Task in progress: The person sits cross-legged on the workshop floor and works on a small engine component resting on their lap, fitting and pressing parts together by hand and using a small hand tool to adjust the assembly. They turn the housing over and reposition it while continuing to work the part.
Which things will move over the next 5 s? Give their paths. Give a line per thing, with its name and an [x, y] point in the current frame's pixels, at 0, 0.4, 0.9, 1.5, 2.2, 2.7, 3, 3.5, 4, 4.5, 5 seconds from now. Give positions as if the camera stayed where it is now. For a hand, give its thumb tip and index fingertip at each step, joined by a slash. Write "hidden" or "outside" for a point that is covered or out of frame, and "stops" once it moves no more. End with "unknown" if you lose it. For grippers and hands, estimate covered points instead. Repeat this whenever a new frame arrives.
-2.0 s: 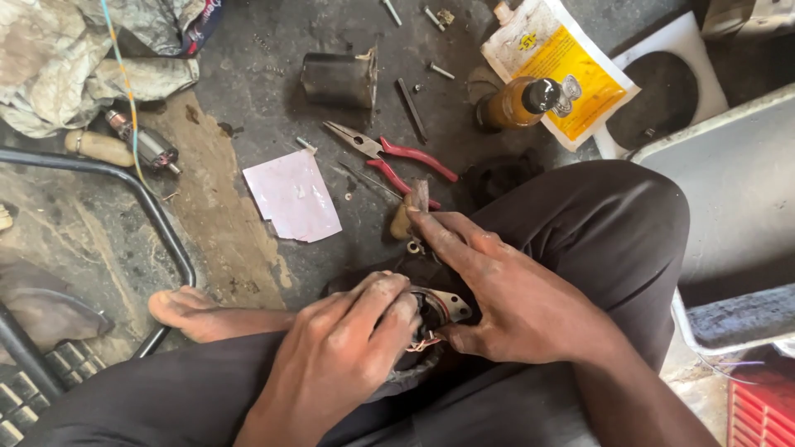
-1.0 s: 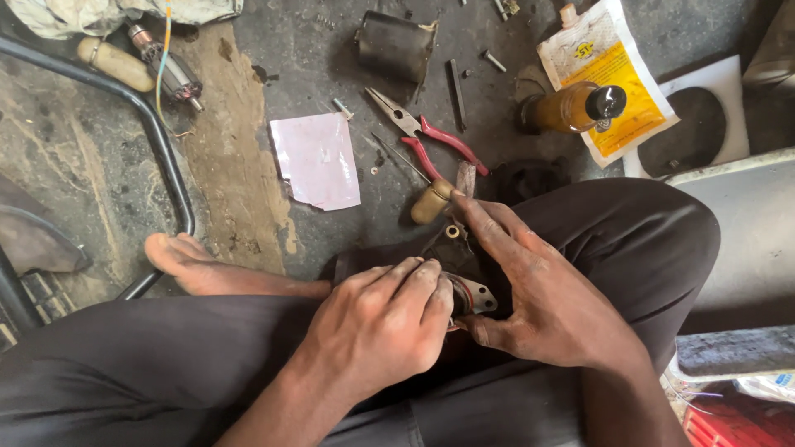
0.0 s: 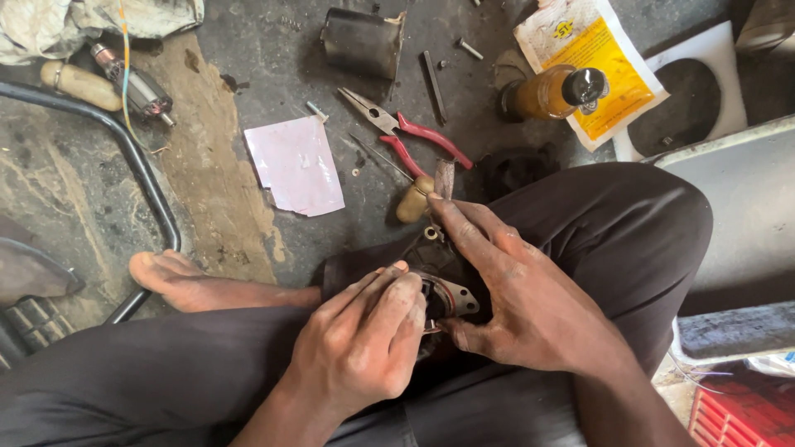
grey metal starter motor housing with red seal: [440, 292] [438, 294] [421, 298] [414, 276] [428, 321] hidden hidden hidden hidden hidden hidden
folded brown sandpaper strip: [445, 181] [446, 181] [441, 183] [451, 174] [523, 238] outside outside hidden hidden hidden hidden
left hand: [415, 297]/[401, 296] [409, 304]/[404, 294] [396, 302]/[399, 287] [409, 264]/[393, 218] [414, 301]/[401, 228] unknown
right hand: [453, 334]/[437, 193] [451, 335]/[443, 192] [449, 331]/[440, 197] [447, 324]/[444, 179] [479, 383]/[508, 242] outside outside unknown

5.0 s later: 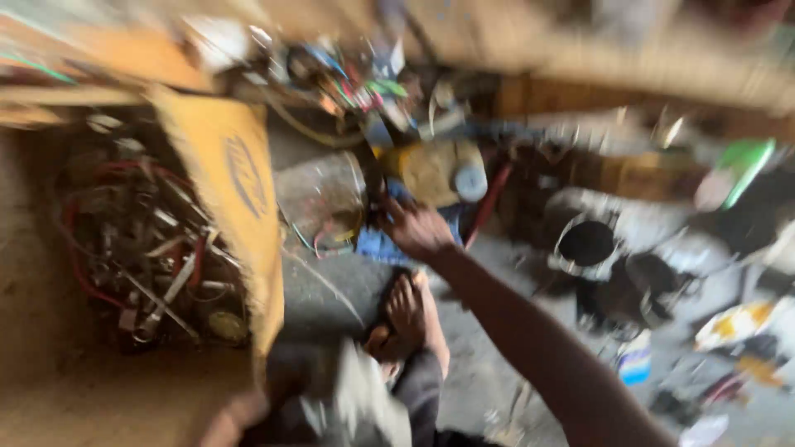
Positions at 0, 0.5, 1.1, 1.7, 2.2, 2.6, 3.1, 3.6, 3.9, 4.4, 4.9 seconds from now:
grey metal starter motor housing with red seal: [348, 397] [508, 317] [500, 413] [474, 343] [478, 361] [450, 369] [444, 372] [451, 380] [452, 380] [453, 380] [449, 370]
folded brown sandpaper strip: [600, 377] [517, 351] outside [493, 378] [464, 367] [452, 383] [443, 380] [449, 383] [450, 384] [448, 378] [443, 366]
left hand: outside/[288, 377] [515, 323]/[563, 268] [506, 424]/[549, 394] [471, 348]/[492, 325] [471, 356]/[495, 349] [453, 364]/[460, 353] [441, 364]/[452, 362] [449, 369]/[459, 368] [444, 383]/[455, 376] [450, 374]/[456, 372] [448, 371]/[452, 363]
right hand: [370, 222]/[366, 209] [543, 356]/[538, 343] outside [505, 378]/[508, 369] [476, 367]/[477, 358] [462, 378]/[463, 371] [453, 373]/[453, 366] [458, 379]/[458, 376] [457, 380]/[458, 376] [454, 379]/[453, 371] [446, 373]/[442, 369]

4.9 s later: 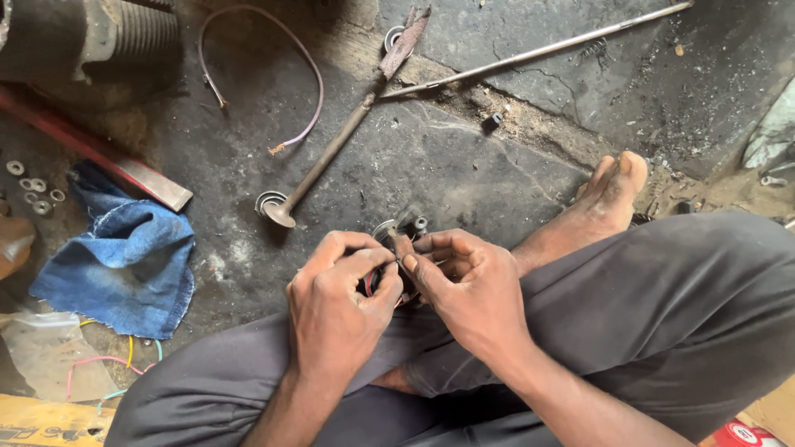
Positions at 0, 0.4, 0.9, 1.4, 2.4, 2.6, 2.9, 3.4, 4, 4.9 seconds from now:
folded brown sandpaper strip: [405, 255] [414, 262] [419, 253] [413, 284] [406, 285] [421, 282] [432, 255] [431, 250] [432, 262] [417, 247]
left hand: [391, 268]/[385, 253] [390, 262]/[385, 249] [389, 259]/[385, 247] [393, 261]/[388, 248] [383, 261]/[379, 248] [382, 257]/[377, 243] [382, 257]/[380, 242] [385, 257]/[386, 244] [388, 248]/[389, 241] [394, 258]/[389, 249]
right hand: [410, 260]/[415, 254] [408, 247]/[411, 244] [424, 258]/[426, 242] [415, 256]/[418, 241] [406, 247]/[412, 240] [419, 241]/[416, 231] [469, 231]/[467, 211] [436, 261]/[444, 252] [428, 258]/[432, 246] [419, 254]/[417, 247]

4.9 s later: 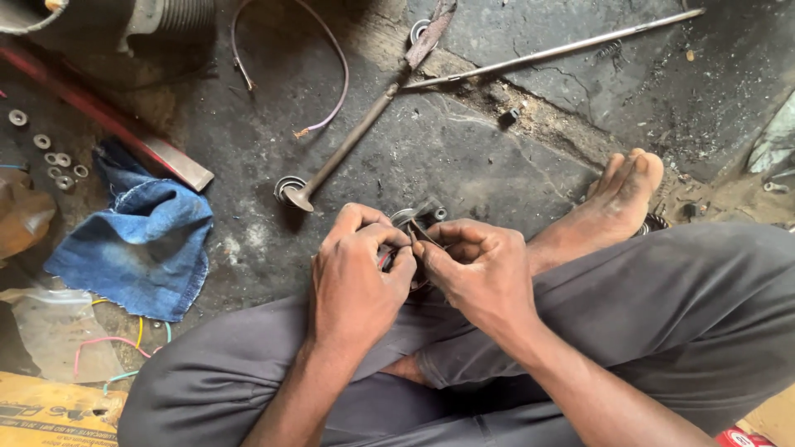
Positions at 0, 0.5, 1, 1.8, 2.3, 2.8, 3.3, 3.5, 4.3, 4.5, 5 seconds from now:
grey metal starter motor housing with red seal: [407, 252] [410, 250] [411, 249] [415, 243] [418, 244] stops
folded brown sandpaper strip: [426, 241] [418, 242] [421, 242] [434, 233] [438, 234] [431, 230] [442, 237] stops
left hand: [405, 249]/[400, 241] [406, 251]/[401, 242] [409, 247]/[404, 239] [419, 242]/[414, 239] stops
right hand: [427, 247]/[425, 241] [428, 251]/[432, 241] [429, 251]/[431, 237] [439, 242]/[434, 225] [441, 240]/[436, 230] [436, 233]/[433, 227] [440, 236]/[441, 227] [442, 238]/[443, 228] [442, 234]/[443, 225] [440, 239]/[445, 230] [441, 234]/[438, 228]

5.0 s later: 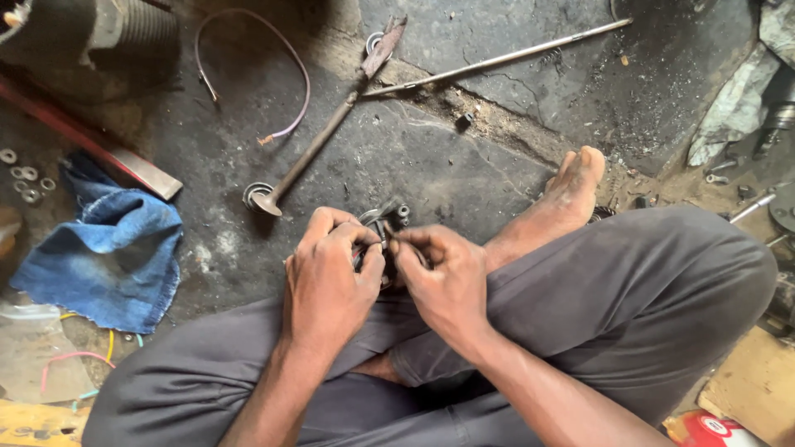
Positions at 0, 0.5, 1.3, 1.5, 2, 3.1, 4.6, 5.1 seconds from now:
grey metal starter motor housing with red seal: [381, 251] [378, 247] [381, 247] [383, 246] [384, 241] [393, 239] stops
folded brown sandpaper strip: [405, 245] [402, 241] [400, 246] [400, 238] [401, 240] [413, 229] [412, 219] [414, 220]
left hand: [376, 246]/[369, 238] [374, 243]/[368, 237] [379, 240]/[371, 236] [381, 239]/[373, 235] [384, 238]/[376, 232] [386, 235]/[380, 230] [388, 230]/[380, 226] [384, 229]/[377, 225]
right hand: [401, 241]/[399, 236] [400, 243]/[401, 234] [402, 239]/[407, 233] [402, 237]/[410, 233] [406, 238]/[408, 231] [410, 226]/[410, 224] [406, 227]/[402, 218] [415, 225]/[422, 215]

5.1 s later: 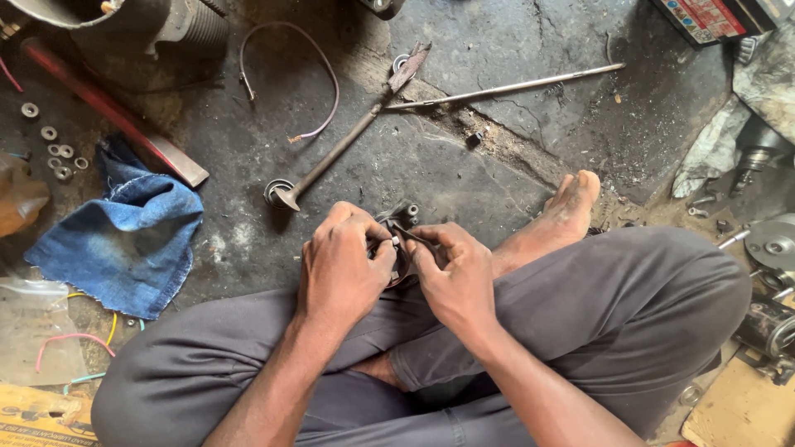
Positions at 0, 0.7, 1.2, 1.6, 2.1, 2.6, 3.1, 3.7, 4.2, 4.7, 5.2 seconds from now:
left hand: [385, 243]/[379, 239] [384, 244]/[377, 239] [382, 244]/[378, 238] [383, 243]/[376, 239] [385, 245]/[379, 241] [386, 245]/[379, 240] [383, 244]/[377, 240] [386, 240]/[378, 239] [385, 243]/[377, 238] [375, 240]/[367, 215] [376, 242]/[359, 213]
right hand: [415, 242]/[421, 234] [403, 248]/[402, 238] [411, 239]/[408, 237] [399, 238]/[399, 234] [402, 236]/[402, 244] [398, 234]/[398, 245] [398, 240]/[396, 246] [398, 232]/[396, 237] [399, 236]/[395, 240] [407, 235]/[399, 232] [395, 239]/[391, 242]

